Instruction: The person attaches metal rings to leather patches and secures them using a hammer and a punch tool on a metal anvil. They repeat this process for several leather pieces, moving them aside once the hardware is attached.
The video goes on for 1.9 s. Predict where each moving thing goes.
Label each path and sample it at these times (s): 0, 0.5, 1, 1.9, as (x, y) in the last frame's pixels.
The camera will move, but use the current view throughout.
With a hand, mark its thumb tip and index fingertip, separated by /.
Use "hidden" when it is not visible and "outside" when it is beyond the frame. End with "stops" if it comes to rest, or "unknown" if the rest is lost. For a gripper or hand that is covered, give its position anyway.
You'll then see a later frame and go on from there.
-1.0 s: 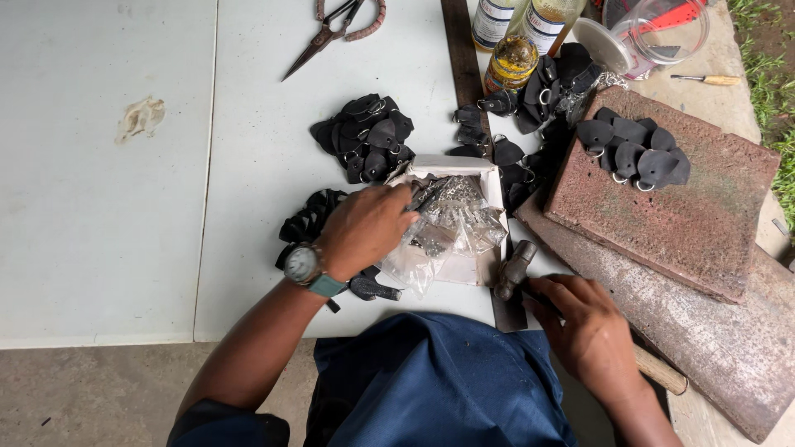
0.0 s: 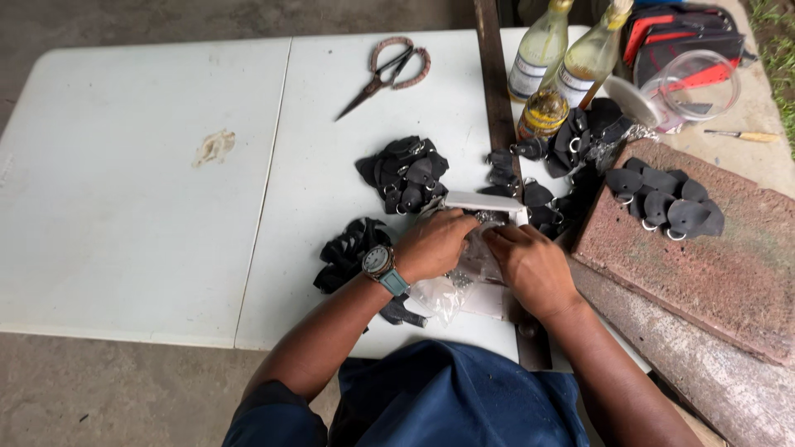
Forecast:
clear plastic bag of metal rivets: (457, 271) (458, 261) (460, 270) (467, 235)
left hand: (463, 242)/(474, 225) (462, 239)/(475, 222) (461, 245)/(471, 234) (704, 223)/(690, 212)
right hand: (502, 256)/(488, 234) (502, 251)/(496, 243) (489, 256)/(485, 244) (750, 291)/(747, 280)

